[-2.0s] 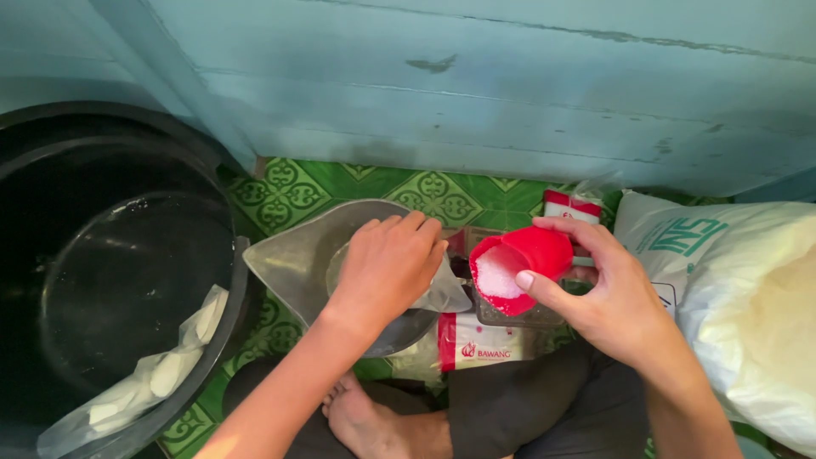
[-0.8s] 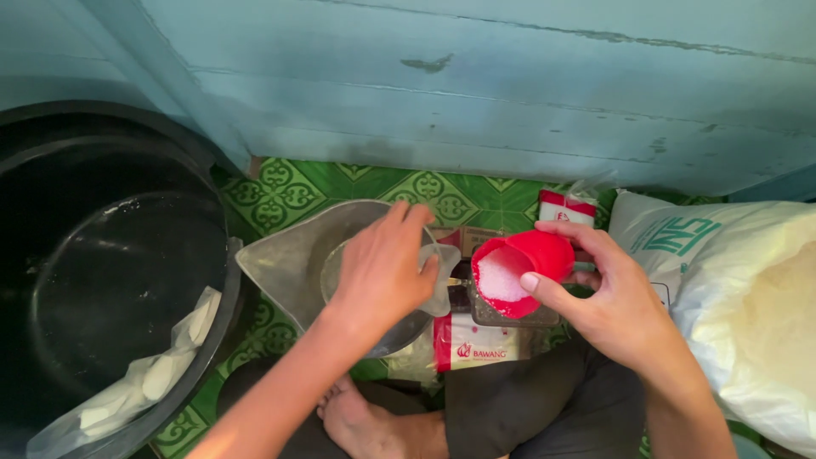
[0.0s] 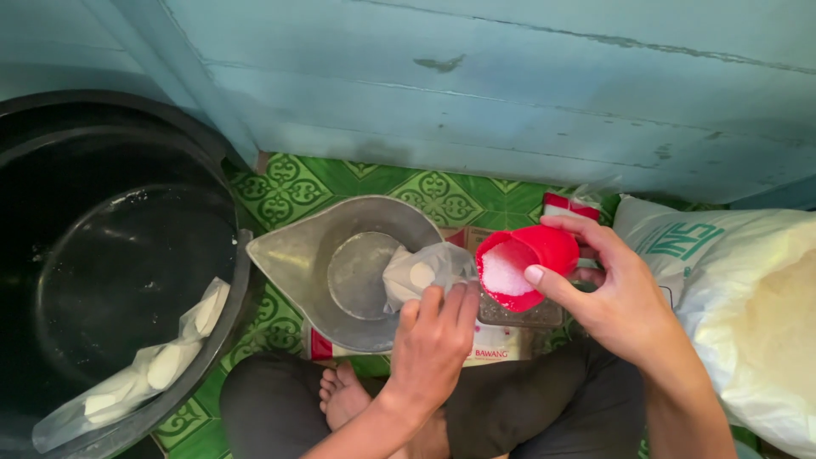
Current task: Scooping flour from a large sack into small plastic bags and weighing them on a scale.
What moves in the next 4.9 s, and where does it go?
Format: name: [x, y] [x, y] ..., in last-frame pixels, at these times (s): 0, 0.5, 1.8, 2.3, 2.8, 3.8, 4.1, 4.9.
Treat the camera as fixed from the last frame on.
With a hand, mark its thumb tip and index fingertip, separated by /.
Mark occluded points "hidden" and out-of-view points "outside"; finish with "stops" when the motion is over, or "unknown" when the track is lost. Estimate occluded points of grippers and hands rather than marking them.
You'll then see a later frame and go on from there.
red plastic cup: [525, 265] [509, 257] [474, 258] [468, 256] [464, 257] [462, 256] [477, 254] [477, 256]
small clear plastic bag of flour: [426, 274] [422, 277] [410, 278] [407, 276] stops
left hand: [466, 314]/[470, 278] [446, 322]/[453, 281] [450, 324]/[451, 304] [450, 325]/[452, 304] [446, 328]/[453, 295] stops
right hand: [539, 277]/[546, 225] [507, 282]/[526, 216] [457, 294]/[484, 220] [451, 294]/[479, 221] [444, 295]/[474, 221] [444, 295]/[473, 219] [469, 281]/[492, 215] [460, 294]/[490, 219]

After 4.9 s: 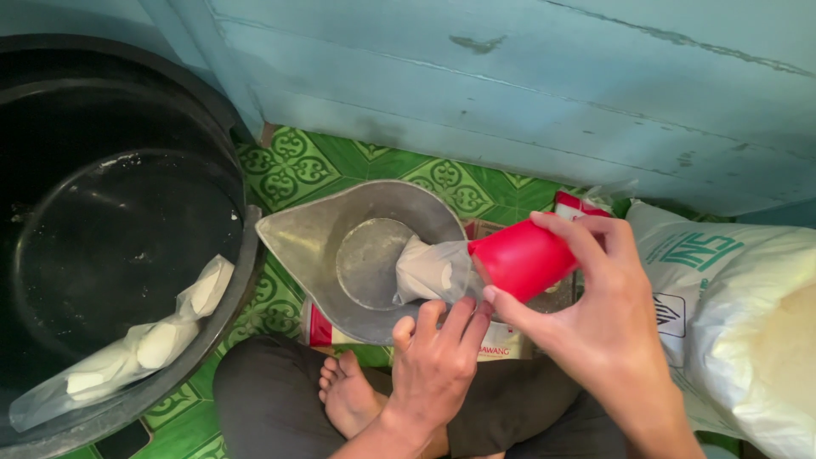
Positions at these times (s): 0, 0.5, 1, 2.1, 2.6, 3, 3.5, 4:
red plastic cup: [523, 259] [508, 259] [503, 258] [533, 250] [498, 258] [496, 258] [503, 256] [540, 257]
right hand: [499, 297]/[541, 220] [485, 298]/[526, 221] [481, 299]/[520, 221] [518, 285]/[556, 211] [481, 303]/[516, 221] [477, 304]/[509, 223] [483, 302]/[522, 217] [568, 272]/[567, 214]

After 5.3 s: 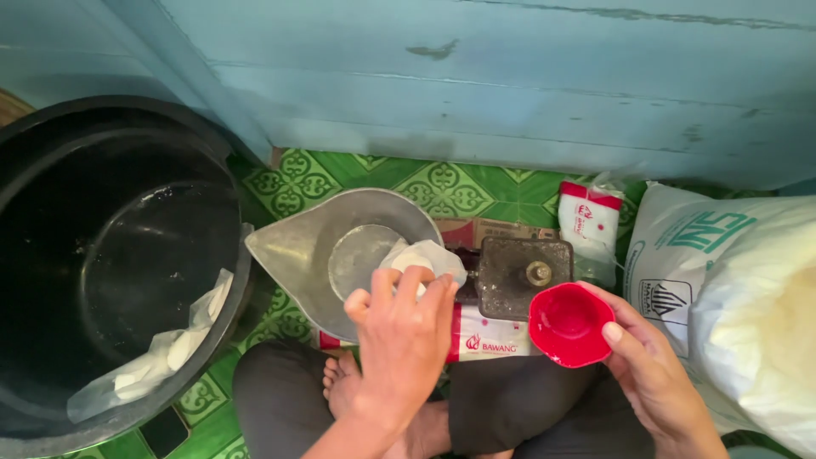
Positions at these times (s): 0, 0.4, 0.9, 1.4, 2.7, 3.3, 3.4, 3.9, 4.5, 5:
red plastic cup: [571, 324] [571, 326] [565, 333] [548, 362] [525, 377] stops
small clear plastic bag of flour: [426, 263] [430, 269] [433, 274] [440, 271] [424, 277] [434, 282] [433, 282] [447, 278] [438, 268] [428, 265]
left hand: [446, 289]/[446, 276] [426, 276]/[421, 265] [412, 302]/[408, 289] [433, 272]/[440, 239] [387, 256]/[396, 238] [423, 247]/[433, 248] [426, 240]/[435, 241] [451, 254]/[453, 238] [398, 295]/[404, 301] [434, 324]/[441, 313]
right hand: [605, 330]/[580, 289] [605, 331]/[581, 292] [598, 339]/[569, 301] [576, 366]/[551, 340] [551, 377]/[528, 347] stops

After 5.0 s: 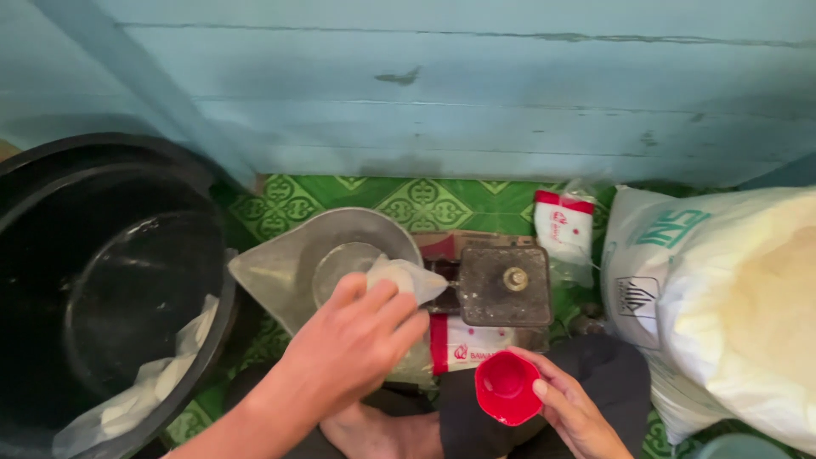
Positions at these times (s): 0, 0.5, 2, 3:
red plastic cup: [509, 388] [611, 375] outside outside
small clear plastic bag of flour: [407, 278] [383, 283] stops
left hand: [403, 336]/[410, 325] [449, 386]/[446, 382] [424, 345]/[421, 339] [421, 344]/[419, 335]
right hand: [536, 385]/[513, 355] [651, 383]/[612, 337] [814, 308]/outside outside

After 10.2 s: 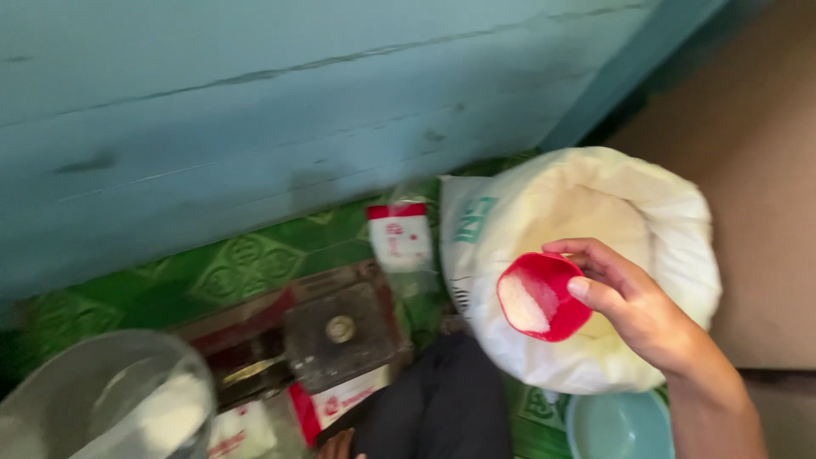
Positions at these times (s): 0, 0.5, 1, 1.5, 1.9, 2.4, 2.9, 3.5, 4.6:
red plastic cup: [544, 296] [374, 350] [285, 369] [242, 378] [214, 382] [188, 392] [177, 396] [199, 388] [160, 403]
small clear plastic bag of flour: [159, 416] [159, 416] [156, 431] [204, 396] [196, 396] [185, 404] [182, 408] [165, 409] [184, 402]
left hand: [367, 449]/[353, 429] outside outside [149, 455]/[152, 401] outside/[148, 393] outside/[134, 397] outside/[128, 399] outside/[147, 454] [196, 458]/[186, 448]
right hand: [577, 288]/[549, 256] [396, 337]/[377, 300] [292, 361]/[294, 322] [242, 382]/[257, 326] [205, 399]/[232, 329] [172, 411]/[210, 338] [154, 424]/[193, 343] [185, 401]/[222, 336] [125, 442]/[177, 347]

